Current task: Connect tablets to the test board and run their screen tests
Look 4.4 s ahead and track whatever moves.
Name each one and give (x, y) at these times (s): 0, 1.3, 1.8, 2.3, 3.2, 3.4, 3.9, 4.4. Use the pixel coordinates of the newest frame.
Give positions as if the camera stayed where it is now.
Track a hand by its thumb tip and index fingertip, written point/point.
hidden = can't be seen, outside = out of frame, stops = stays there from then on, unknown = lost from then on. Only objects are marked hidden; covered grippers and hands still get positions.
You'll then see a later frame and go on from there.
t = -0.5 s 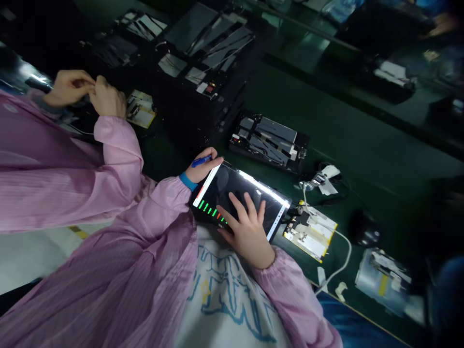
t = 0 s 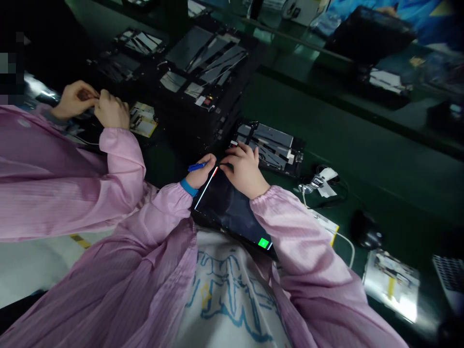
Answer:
black tablet: (236, 211) hidden (246, 207) stops
clear protective film: hidden (276, 274) (248, 232) (246, 234) (332, 210) (301, 207) (256, 204) (266, 204)
right hand: (224, 164)/(221, 164) (324, 264)/(332, 268) (219, 303)/(218, 249) (221, 316)/(210, 254) (427, 174)/(396, 176) (390, 184)/(369, 183) (273, 200)/(275, 194) (289, 193)/(312, 169)

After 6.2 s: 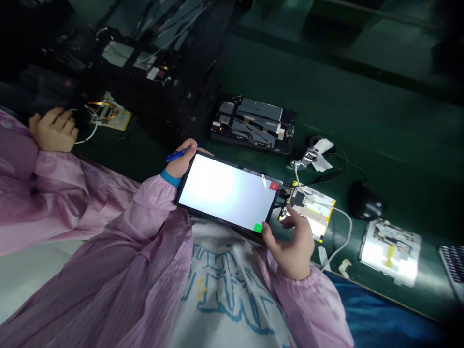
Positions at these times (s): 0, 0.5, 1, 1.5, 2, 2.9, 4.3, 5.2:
blue pen: (178, 155) (179, 154) (177, 154) (180, 151) (186, 144) (189, 143) (183, 148) (180, 149)
white USB cable: (347, 217) (347, 217) (347, 217) (359, 216) (396, 224) (388, 236) (377, 236) (372, 231)
left hand: (196, 142)/(194, 152) (198, 143)/(195, 152) (198, 143)/(194, 150) (199, 147)/(191, 148) (207, 146)/(192, 141) (210, 146)/(195, 141) (209, 148)/(192, 145) (205, 149)/(190, 147)
right hand: (263, 223)/(285, 202) (229, 223)/(225, 215) (277, 212)/(280, 205) (299, 171)/(295, 171) (318, 188)/(310, 190) (286, 206)/(277, 212) (278, 215)/(274, 214) (275, 223)/(271, 214)

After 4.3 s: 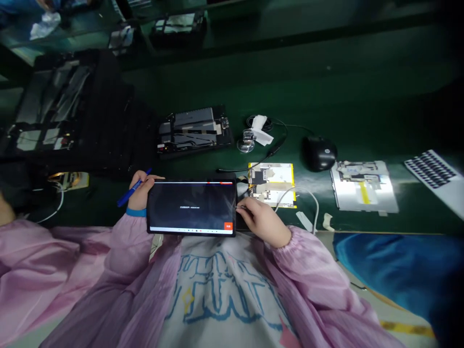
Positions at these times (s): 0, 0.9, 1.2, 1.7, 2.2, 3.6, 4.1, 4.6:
white USB cable: (312, 195) (310, 191) (318, 185) (312, 188) (306, 190) (317, 191) (314, 191) (310, 188)
right hand: (239, 209)/(236, 209) (240, 217)/(237, 210) (261, 181)/(260, 180) (216, 177)/(222, 175) (249, 208)/(243, 205) (239, 208)/(239, 208) (239, 209)/(237, 209) (237, 213)/(234, 209)

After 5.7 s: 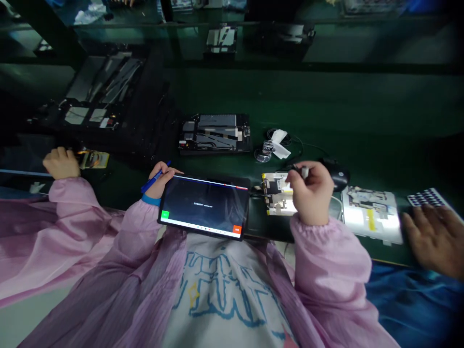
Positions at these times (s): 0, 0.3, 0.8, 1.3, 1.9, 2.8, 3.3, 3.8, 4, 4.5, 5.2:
white USB cable: (338, 201) (319, 198) stops
right hand: (288, 170)/(289, 169) (237, 176)/(250, 153) (165, 252)/(153, 228) (222, 242)/(220, 222) (224, 239)/(222, 220) (224, 235)/(237, 214) (224, 235)/(236, 213) (223, 236)/(236, 211) (224, 236)/(236, 212) (224, 236)/(235, 212) (234, 229)/(247, 201)

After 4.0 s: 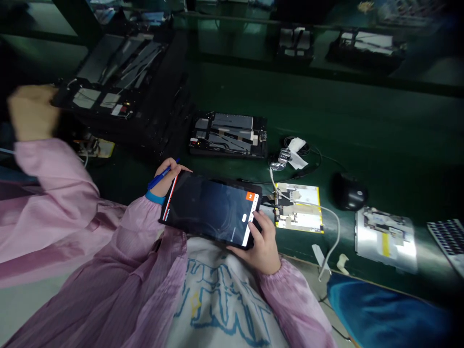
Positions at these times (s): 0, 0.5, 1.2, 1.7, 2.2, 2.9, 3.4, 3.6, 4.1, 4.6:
right hand: (229, 243)/(248, 222) (230, 243)/(247, 221) (242, 238)/(260, 210) (277, 214)/(282, 206) (279, 199)/(292, 189) (280, 207)/(273, 203) (279, 209)/(276, 206) (279, 209)/(276, 206) (278, 211)/(277, 207) (281, 209)/(282, 209)

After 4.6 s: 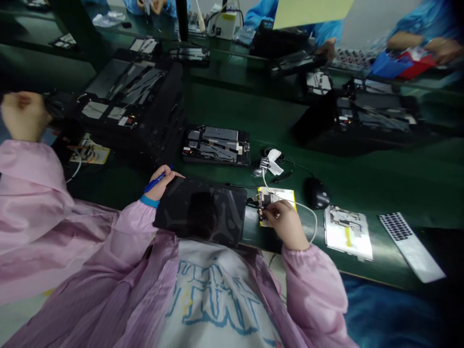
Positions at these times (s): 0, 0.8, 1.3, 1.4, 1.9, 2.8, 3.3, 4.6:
black tablet: (200, 211) (199, 210) (210, 211) (207, 204) (206, 203) (203, 205) stops
blue pen: (157, 181) (156, 181) (127, 224) (142, 226) (144, 223) (214, 219) (207, 214) (152, 183)
stack of black tablets: (362, 121) (362, 121) (362, 121) (362, 121) (362, 121) (362, 121) (362, 121) (277, 102)
left hand: (176, 171)/(167, 178) (177, 180)/(165, 180) (153, 216)/(135, 222) (160, 217)/(148, 225) (153, 217)/(174, 215) (229, 223)/(228, 226) (225, 215)/(222, 216) (170, 177)/(166, 183)
right hand: (265, 209)/(265, 210) (263, 208)/(263, 210) (261, 222)/(250, 214) (256, 219)/(243, 207) (222, 209)/(223, 194) (261, 172)/(260, 174) (234, 220)/(232, 220) (316, 104)/(314, 109)

